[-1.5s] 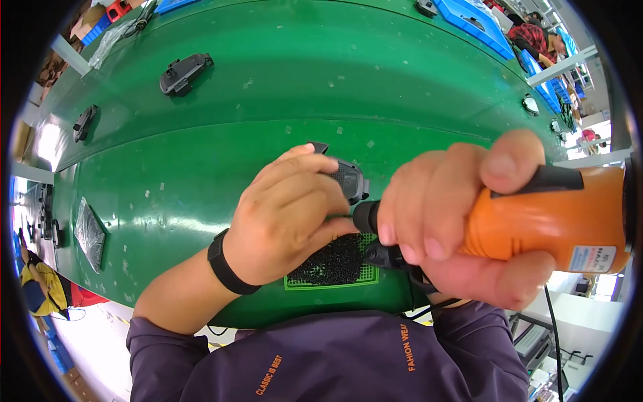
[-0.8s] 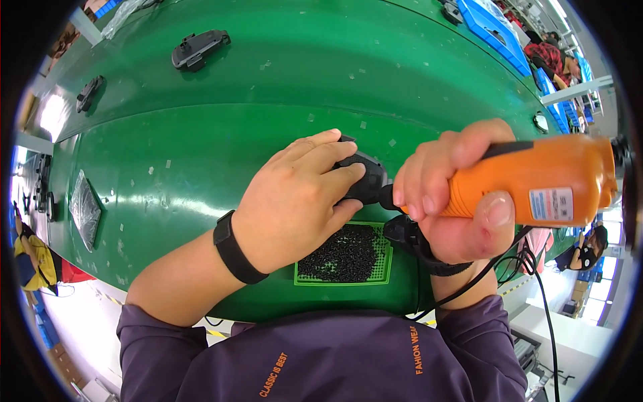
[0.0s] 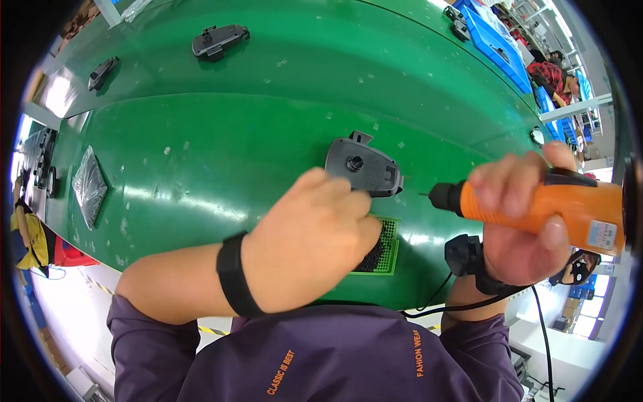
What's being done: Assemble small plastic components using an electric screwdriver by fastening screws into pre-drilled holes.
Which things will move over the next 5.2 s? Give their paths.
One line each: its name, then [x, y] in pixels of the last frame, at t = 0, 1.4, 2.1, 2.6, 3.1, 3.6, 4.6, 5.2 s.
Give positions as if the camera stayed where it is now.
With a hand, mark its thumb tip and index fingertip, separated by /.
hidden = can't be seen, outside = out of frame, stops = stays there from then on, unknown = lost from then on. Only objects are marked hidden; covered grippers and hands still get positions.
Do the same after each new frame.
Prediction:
orange electric screwdriver: [537, 207] [523, 203] [531, 205] [531, 211] [512, 219] [461, 71] [511, 156] [512, 178]
left hand: [356, 233]/[365, 212] [342, 222]/[346, 212] [348, 222]/[352, 210] [342, 221]/[352, 209] [340, 219]/[347, 208] [329, 221]/[332, 209] [325, 194]/[333, 178] [333, 213]/[337, 201]
right hand: [551, 214]/[530, 125] [532, 282]/[518, 167] [536, 281]/[529, 170] [550, 286]/[540, 166] [516, 302]/[511, 180] [438, 71]/[419, 37] [559, 178]/[499, 83] [560, 234]/[507, 108]

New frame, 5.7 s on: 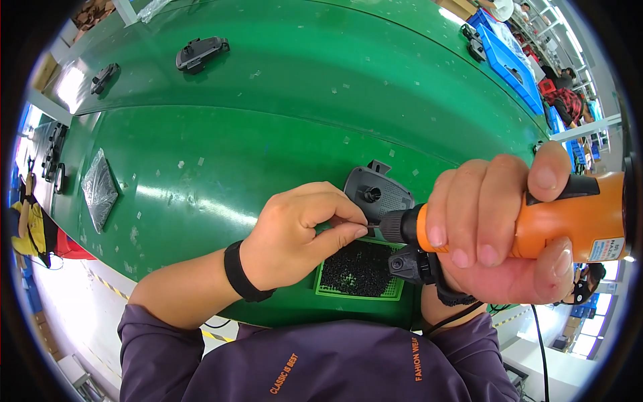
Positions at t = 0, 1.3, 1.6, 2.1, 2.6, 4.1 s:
orange electric screwdriver: [527, 223] [529, 243] [520, 244] [520, 256] [530, 263] [432, 94]
left hand: [353, 233]/[355, 223] [352, 236]/[355, 226] [350, 237]/[353, 225] [348, 238]/[355, 230] [350, 242]/[355, 237] [345, 235]/[348, 228]
right hand: [559, 282]/[542, 175] [553, 316]/[561, 201] [544, 313]/[549, 199] [534, 337]/[539, 219] [544, 338]/[551, 226] [370, 97]/[367, 92]

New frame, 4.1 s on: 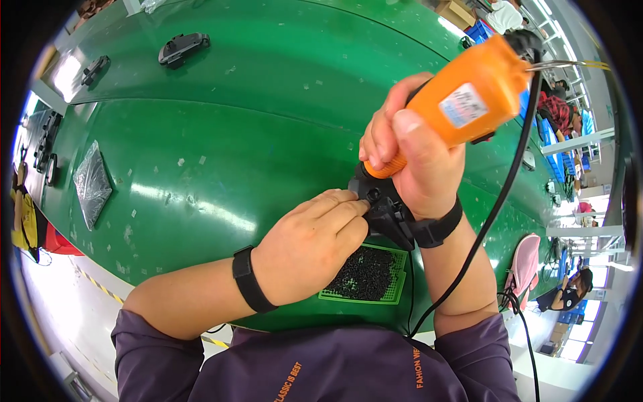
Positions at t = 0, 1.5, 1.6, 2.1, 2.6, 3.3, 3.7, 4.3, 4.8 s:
orange electric screwdriver: [450, 111] [562, 260] [560, 262] [568, 249] [577, 258] [588, 269] [584, 259] [585, 259] [566, 237]
dark gray plastic phone holder: [377, 196] [416, 197] [416, 197] [420, 199] [420, 207] [439, 219] [444, 192] [461, 210] [454, 203]
left hand: [352, 237]/[355, 230] [404, 243]/[413, 235] [404, 245]/[413, 236] [398, 241]/[422, 182] [390, 226]/[418, 180] [413, 239]/[447, 201] [406, 222]/[440, 190] [428, 227]/[448, 212] [418, 221]/[439, 201]
right hand: [398, 109]/[389, 103] [557, 301]/[554, 235] [559, 303]/[555, 236] [578, 283]/[581, 229] unknown

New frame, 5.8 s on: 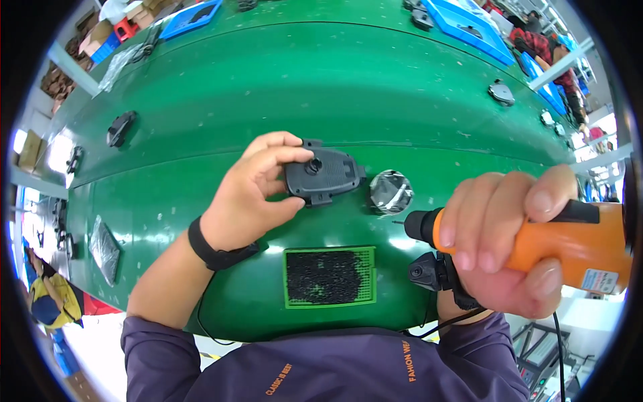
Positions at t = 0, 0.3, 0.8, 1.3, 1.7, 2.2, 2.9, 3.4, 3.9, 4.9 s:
orange electric screwdriver: [532, 239] [458, 204] [414, 180] [379, 180] [363, 184] [355, 185] [352, 185] [525, 221] [533, 240] [533, 306]
dark gray plastic phone holder: [323, 173] [303, 187] [309, 196] [310, 194] [305, 196] [302, 198] [303, 195] [275, 143] [235, 103] [235, 103]
round black taped support stand: [390, 192] [390, 192] [390, 192] [390, 192] [390, 192] [390, 192] [390, 192] [390, 192] [390, 192] [346, 200]
left hand: [302, 204]/[313, 154] [291, 216]/[295, 167] [301, 226]/[299, 185] [301, 219]/[301, 182] [304, 219]/[303, 181] [304, 219]/[303, 183] [302, 217]/[302, 180] [266, 177]/[262, 122] [210, 117]/[208, 83] [266, 184]/[269, 168]
right hand: [552, 293]/[549, 201] [466, 260]/[415, 151] [380, 203]/[330, 121] [304, 202]/[291, 133] [286, 213]/[277, 147] [255, 223]/[271, 170] [267, 218]/[275, 170] [521, 267]/[498, 165] [519, 295]/[507, 194] [344, 230]/[337, 168]

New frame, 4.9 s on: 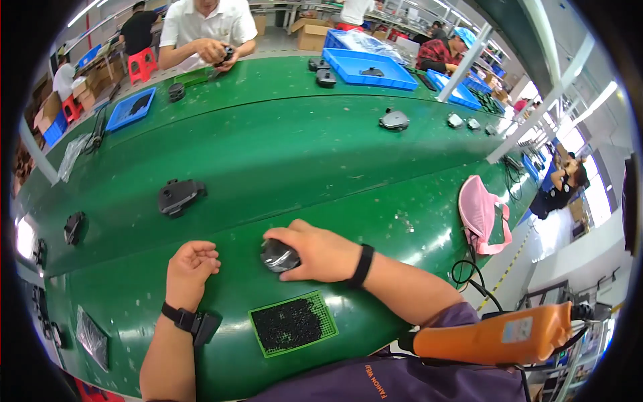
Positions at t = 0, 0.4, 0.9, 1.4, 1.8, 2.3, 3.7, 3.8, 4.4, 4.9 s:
orange electric screwdriver: [487, 339] [487, 339] [487, 339] [487, 339] [487, 339] [487, 339] [454, 218] [449, 226] [441, 236] [411, 180]
dark gray plastic phone holder: [395, 121] [395, 121] [402, 113] [320, 155] [291, 247] [290, 259] [300, 250] [300, 250] [300, 250] [306, 249]
left hand: [217, 259]/[217, 244] [213, 257]/[214, 246] [212, 257]/[214, 249] [225, 249]/[226, 238] [274, 246]/[269, 234] [273, 257]/[267, 244] [307, 290]/[304, 286] [311, 281]/[307, 278] [317, 284]/[313, 280] [309, 280]/[310, 274]
right hand: [289, 280]/[269, 232] [349, 132]/[365, 117] [386, 121]/[396, 113] [346, 144]/[340, 134] [309, 230]/[302, 218] [299, 245]/[292, 238] [472, 221]/[408, 141] [467, 229]/[400, 155] [446, 253]/[385, 192] [402, 186]/[357, 158]

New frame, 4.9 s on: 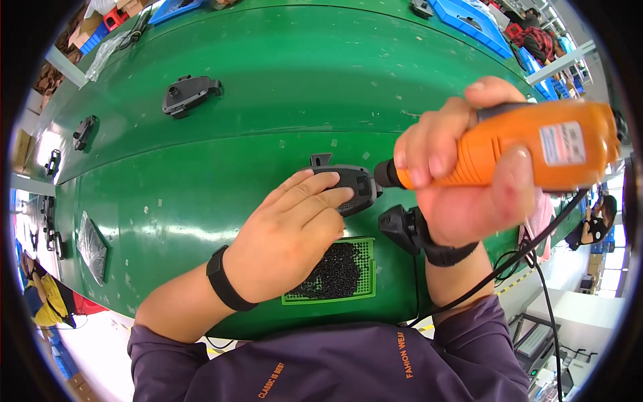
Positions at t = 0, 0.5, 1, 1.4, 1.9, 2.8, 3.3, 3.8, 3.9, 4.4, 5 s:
orange electric screwdriver: [497, 149] [476, 126] [464, 126] [512, 196] [509, 206] [497, 195] [474, 180] [463, 181] [463, 182] [452, 171] [519, 224]
left hand: [332, 231]/[335, 225] [334, 230]/[333, 226] [339, 224]/[339, 221] [349, 223]/[357, 210] [351, 223]/[353, 214] [332, 219]/[344, 184] [329, 214]/[343, 172] [322, 216]/[335, 176] [322, 215]/[335, 175] [324, 219]/[335, 177] [334, 275]/[337, 266]
right hand: [535, 163]/[466, 82] [478, 124]/[431, 86] [454, 124]/[419, 107] [557, 223]/[505, 108] [557, 259]/[506, 122] [522, 241]/[454, 106] [468, 213]/[381, 103] [404, 244]/[344, 142] [397, 258]/[346, 162] [380, 241]/[355, 136] [538, 270]/[530, 160]

